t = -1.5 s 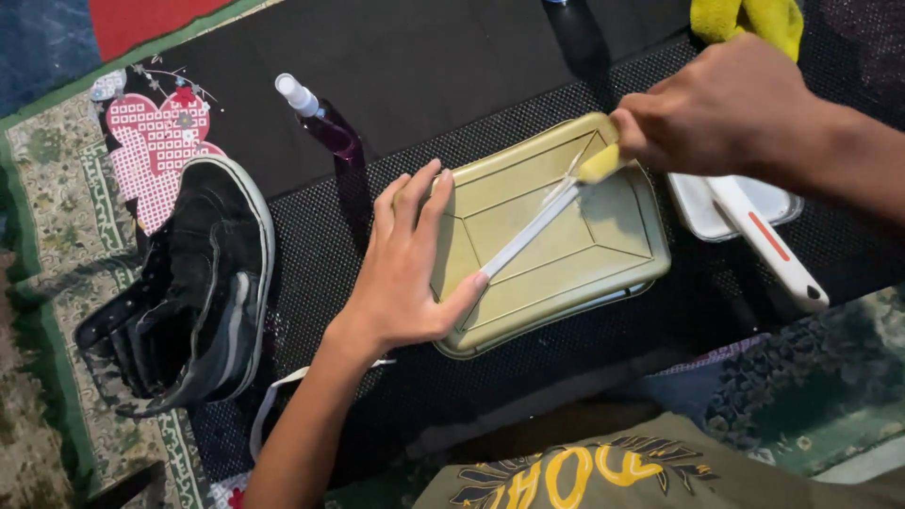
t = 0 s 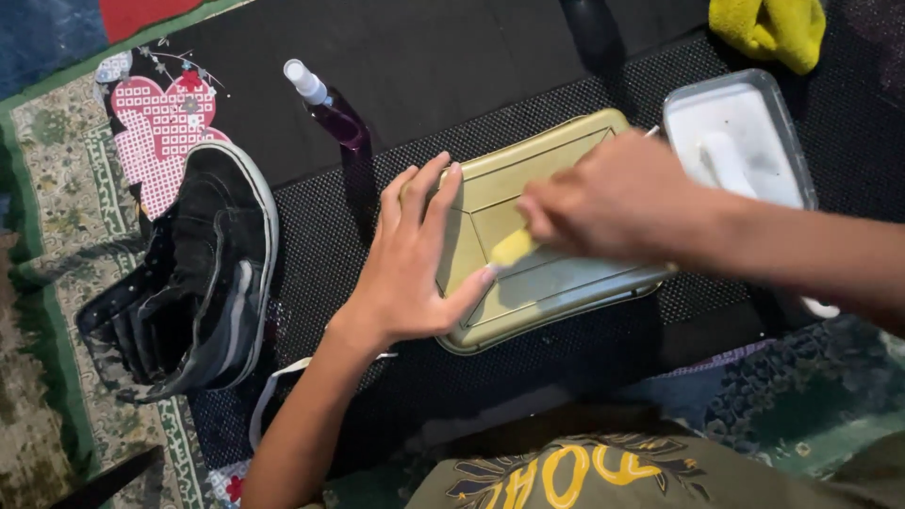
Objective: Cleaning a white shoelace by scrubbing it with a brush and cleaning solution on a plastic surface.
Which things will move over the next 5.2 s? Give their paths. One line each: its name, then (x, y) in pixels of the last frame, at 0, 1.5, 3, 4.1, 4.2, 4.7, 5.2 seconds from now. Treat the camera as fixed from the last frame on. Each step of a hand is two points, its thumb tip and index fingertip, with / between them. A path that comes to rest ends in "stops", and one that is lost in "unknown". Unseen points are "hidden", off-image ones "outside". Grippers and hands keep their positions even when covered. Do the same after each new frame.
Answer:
small yellow-handled scrub brush: (515, 247) (540, 232) (582, 202) (524, 248) (557, 223) (519, 246) (541, 229)
right hand: (524, 206)/(557, 210) (556, 201)/(594, 202) (601, 168)/(643, 180) (533, 216)/(566, 220) (571, 185)/(601, 191) (528, 210)/(566, 218) (568, 213)/(574, 206)

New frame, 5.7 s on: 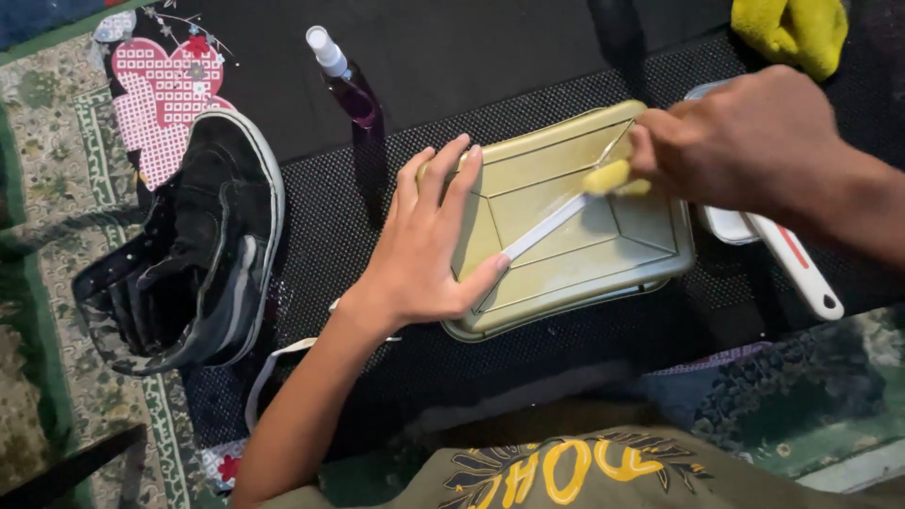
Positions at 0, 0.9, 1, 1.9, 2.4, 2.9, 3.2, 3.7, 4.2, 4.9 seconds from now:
small yellow-handled scrub brush: (609, 177) (541, 228) (572, 210) (582, 205) (611, 179) (607, 192) (549, 226) (600, 189) (619, 183) (606, 190)
right hand: (635, 134)/(691, 154) (557, 203)/(589, 206) (593, 180)/(630, 189) (616, 189)/(634, 179) (643, 127)/(702, 163) (635, 160)/(671, 164) (567, 203)/(601, 203) (631, 146)/(665, 157) (653, 137)/(702, 162) (634, 143)/(673, 163)

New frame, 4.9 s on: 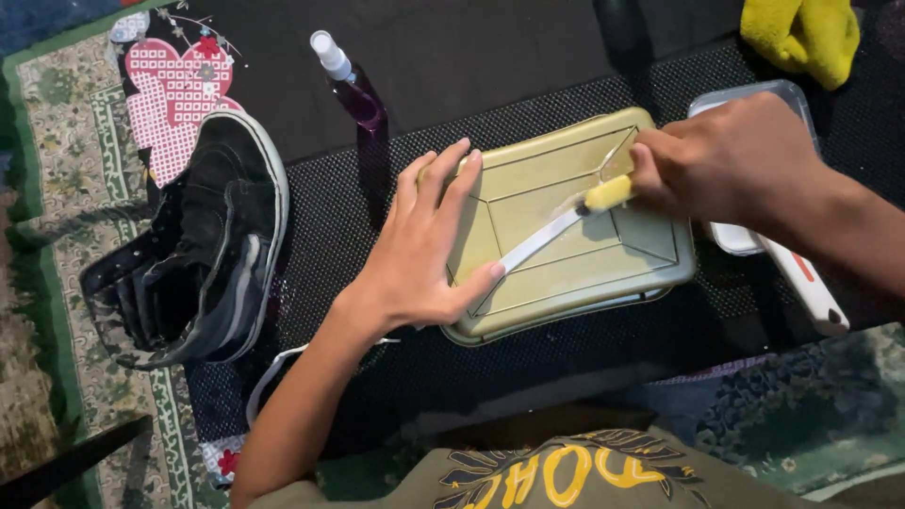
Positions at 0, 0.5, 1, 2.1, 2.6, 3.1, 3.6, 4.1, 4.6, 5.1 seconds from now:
small yellow-handled scrub brush: (609, 194) (551, 235) (531, 246) (759, 138) (749, 129) (753, 124) (860, 108) (833, 103) (529, 235) (589, 205)
right hand: (638, 147)/(678, 168) (566, 209)/(602, 213) (546, 209)/(585, 225) (809, 121)/(812, 152) (794, 112)/(807, 161) (795, 102)/(808, 151) outside (886, 68)/outside (548, 195)/(588, 220) (608, 163)/(649, 181)

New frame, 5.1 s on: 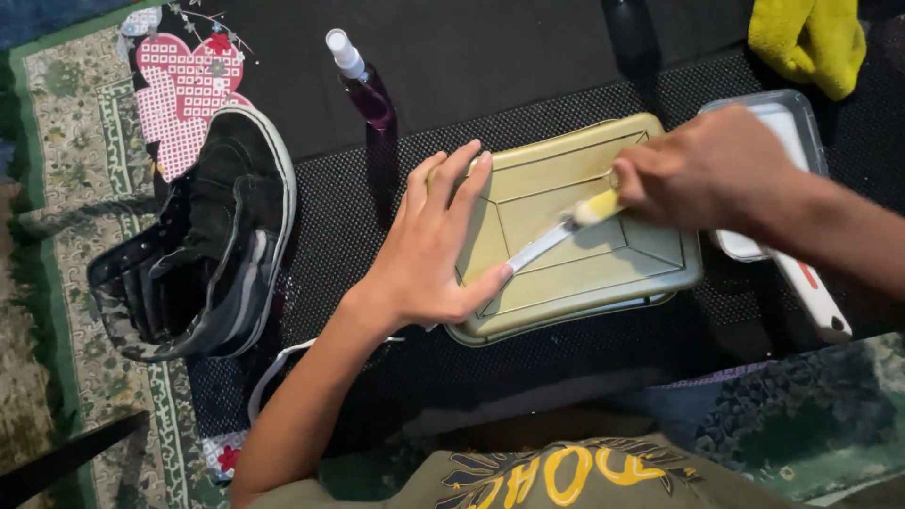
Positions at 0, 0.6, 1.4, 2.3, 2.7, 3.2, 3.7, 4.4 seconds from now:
small yellow-handled scrub brush: (598, 208) (566, 234) (621, 196) (541, 247) (603, 200) (614, 189) (583, 216) (617, 192)
right hand: (618, 165)/(658, 184) (583, 201)/(624, 206) (651, 154)/(702, 175) (555, 217)/(594, 229) (630, 157)/(673, 177) (642, 151)/(690, 171) (607, 182)/(642, 196) (649, 154)/(689, 172)

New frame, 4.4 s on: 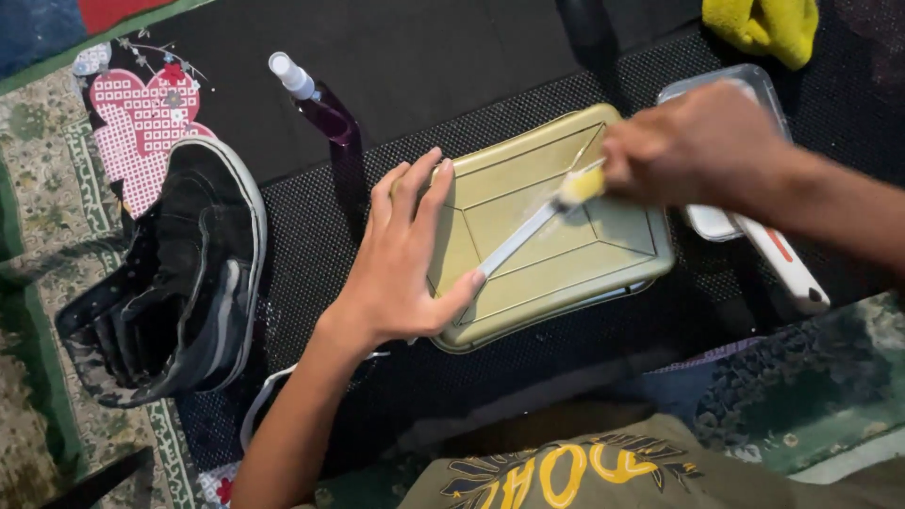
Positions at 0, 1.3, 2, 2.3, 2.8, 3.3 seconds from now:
small yellow-handled scrub brush: (584, 185) (571, 194) (577, 188) (511, 248) (519, 241) (589, 182)
right hand: (610, 145)/(652, 159) (592, 158)/(631, 168) (595, 145)/(638, 156) (523, 210)/(556, 219) (536, 213)/(562, 210) (612, 161)/(634, 156)

